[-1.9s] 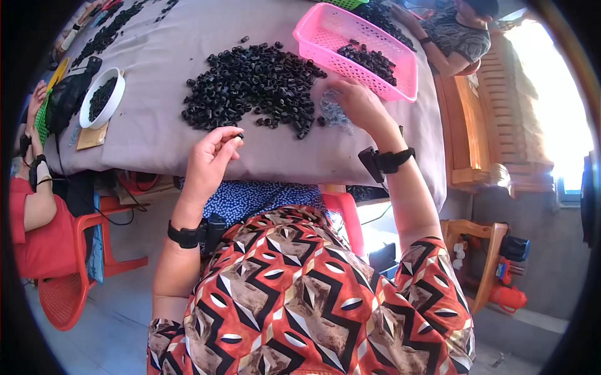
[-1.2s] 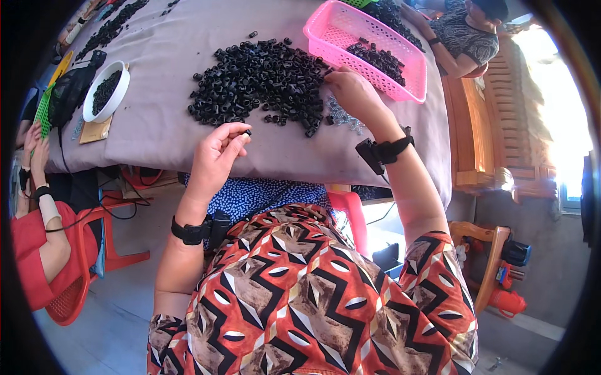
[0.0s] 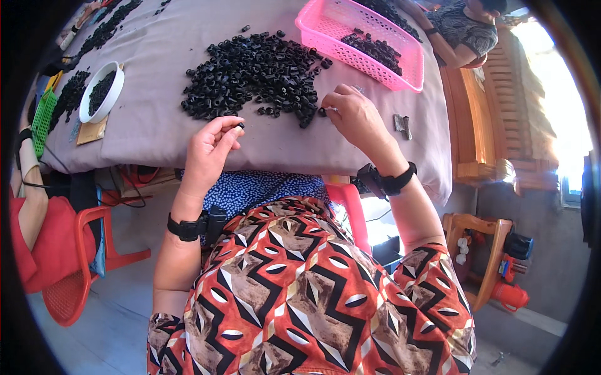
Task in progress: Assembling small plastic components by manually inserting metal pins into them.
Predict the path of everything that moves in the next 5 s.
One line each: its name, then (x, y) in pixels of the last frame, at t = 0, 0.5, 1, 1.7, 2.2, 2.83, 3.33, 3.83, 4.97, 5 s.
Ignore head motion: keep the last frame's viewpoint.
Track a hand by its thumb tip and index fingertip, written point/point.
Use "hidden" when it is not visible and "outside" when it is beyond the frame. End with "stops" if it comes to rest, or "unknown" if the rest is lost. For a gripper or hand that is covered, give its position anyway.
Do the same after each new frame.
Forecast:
small black plastic clip piece: (241, 126) (241, 125) (240, 125) (239, 125) (246, 126) (222, 93) (212, 104) (218, 107) stops
right hand: (332, 110)/(328, 104) (339, 115)/(340, 110) (338, 106)/(337, 105) (339, 103)/(338, 100) (255, 114)/(256, 111) (261, 109)/(261, 108) (249, 162)/(240, 150) (247, 175)/(234, 161) (241, 164)/(228, 154) (242, 164)/(229, 154)

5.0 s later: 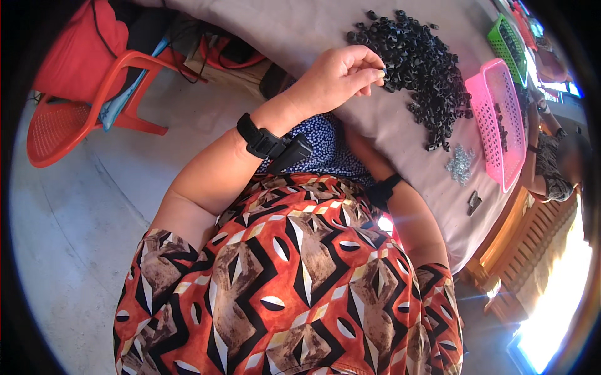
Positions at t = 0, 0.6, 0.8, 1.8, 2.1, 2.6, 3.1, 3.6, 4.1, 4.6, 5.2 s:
right hand: (330, 120)/(326, 103) (338, 132)/(334, 115) (343, 131)/(338, 114) (346, 153)/(339, 140) (337, 177)/(331, 173) (339, 119)/(343, 108) (332, 108)/(338, 96) (328, 161)/(332, 152) (325, 163)/(324, 159) (333, 145)/(334, 139) (336, 183)/(331, 174)

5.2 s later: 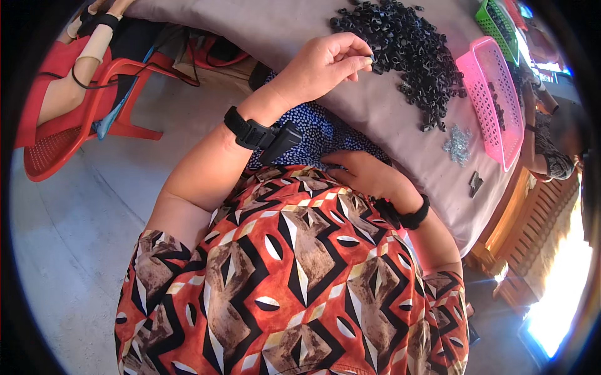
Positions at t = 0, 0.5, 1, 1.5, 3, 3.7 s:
small black plastic clip piece: (372, 58) (371, 59) (370, 61) (362, 62) (370, 78) (373, 88)
left hand: (367, 62)/(372, 57) (365, 62)/(370, 59) (365, 63)/(370, 60) (357, 66)/(364, 61) (368, 75)/(374, 72) (371, 89)/(374, 88)
right hand: (333, 172)/(326, 163) (342, 165)/(333, 150) (334, 123)/(333, 111) (346, 152)/(339, 142) (383, 86)/(383, 84) (384, 87)/(385, 85)

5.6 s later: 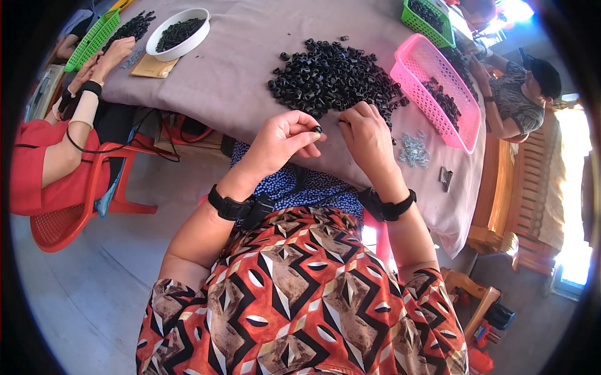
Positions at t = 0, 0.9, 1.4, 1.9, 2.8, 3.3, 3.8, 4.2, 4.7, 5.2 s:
small black plastic clip piece: (317, 129) (316, 128) (312, 123) (315, 122) (399, 105) hidden hidden hidden hidden hidden
small black plastic clip piece: hidden (320, 124) (313, 121) (316, 121) (400, 105) hidden hidden hidden hidden hidden
small black plastic clip piece: hidden hidden hidden hidden hidden hidden (390, 141) (390, 141) (390, 137) (346, 134)
left hand: (315, 134)/(318, 129) (315, 131)/(318, 129) (307, 123)/(312, 125) (316, 125)/(323, 132) (308, 123)/(314, 132) (338, 133)/(341, 125) (361, 128)/(370, 122) (370, 129)/(378, 122) (378, 131)/(381, 127) (332, 137)/(335, 128)
right hand: (342, 123)/(344, 118) (325, 126)/(324, 123) (314, 134)/(315, 119) (308, 137)/(316, 120) (386, 114)/(395, 100) (405, 156)/(408, 152) (402, 162)/(402, 158) (400, 169)/(400, 164) (411, 174)/(412, 167) (399, 168)/(402, 166)

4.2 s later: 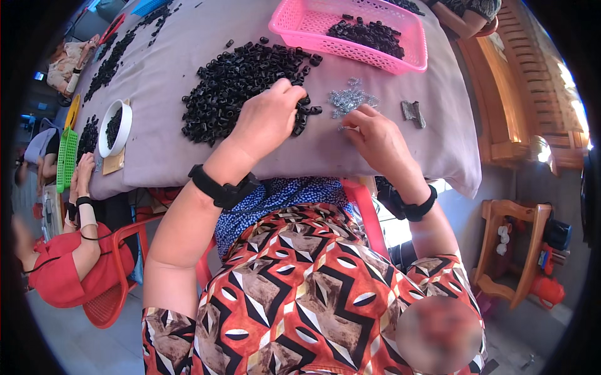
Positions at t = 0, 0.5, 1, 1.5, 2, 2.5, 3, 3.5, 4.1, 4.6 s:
small black plastic clip piece: (316, 111) (315, 106) (262, 133) (251, 148) (250, 151) (241, 150) (251, 159) (243, 148) (247, 148) (249, 148)
small metal spring pin: (341, 128) (341, 128) (341, 128) (306, 138) (268, 151) (247, 147) (249, 158) hidden hidden hidden
left hand: (295, 109)/(299, 98) (308, 105)/(309, 100) (261, 140)/(259, 130) (257, 154)/(257, 142) (261, 156)/(260, 144) (246, 150)/(249, 142) (262, 162)/(264, 157) (249, 151)/(252, 146) (254, 151)/(257, 147) (256, 152)/(259, 145)
right hand: (351, 131)/(349, 125) (366, 129)/(364, 121) (353, 130)/(355, 125) (344, 129)/(346, 124) (281, 150)/(281, 144) (259, 149)/(258, 144) (262, 154)/(257, 149) (290, 110)/(286, 105) (279, 119)/(278, 117) (269, 132)/(267, 127)

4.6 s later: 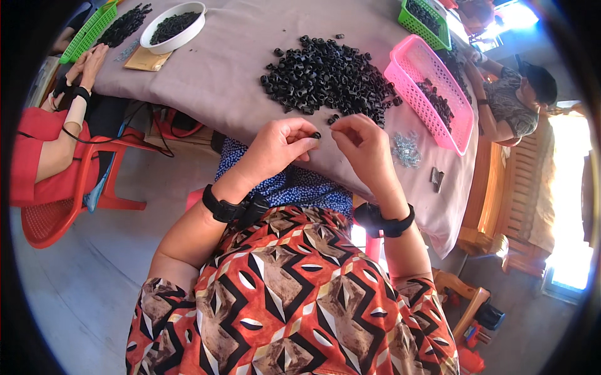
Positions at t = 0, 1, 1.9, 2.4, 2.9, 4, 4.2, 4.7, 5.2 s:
small black plastic clip piece: (316, 136) (317, 132) (310, 127) (386, 115) hidden hidden hidden hidden hidden
small black plastic clip piece: (332, 131) (321, 130) (312, 126) (388, 115) hidden hidden hidden hidden hidden
small black plastic clip piece: hidden hidden hidden hidden hidden (350, 135) (352, 143) (326, 130) (324, 146)
small metal spring pin: hidden hidden hidden hidden hidden (383, 160) (376, 153) (340, 136) (327, 141)
left hand: (315, 142)/(318, 137) (315, 137)/(320, 138) (310, 129)/(317, 137) (309, 129)/(317, 138) (305, 131)/(310, 133) (347, 138)/(350, 132) (347, 148)/(350, 141) (326, 132)/(333, 125) (322, 147)/(327, 143)
right hand: (337, 133)/(337, 128) (325, 135)/(322, 127) (301, 142)/(311, 125) (370, 117)/(380, 107) (404, 144)/(409, 140) (386, 165)/(387, 162) (380, 158)/(380, 155) (347, 143)/(345, 138) (335, 144)/(334, 138)

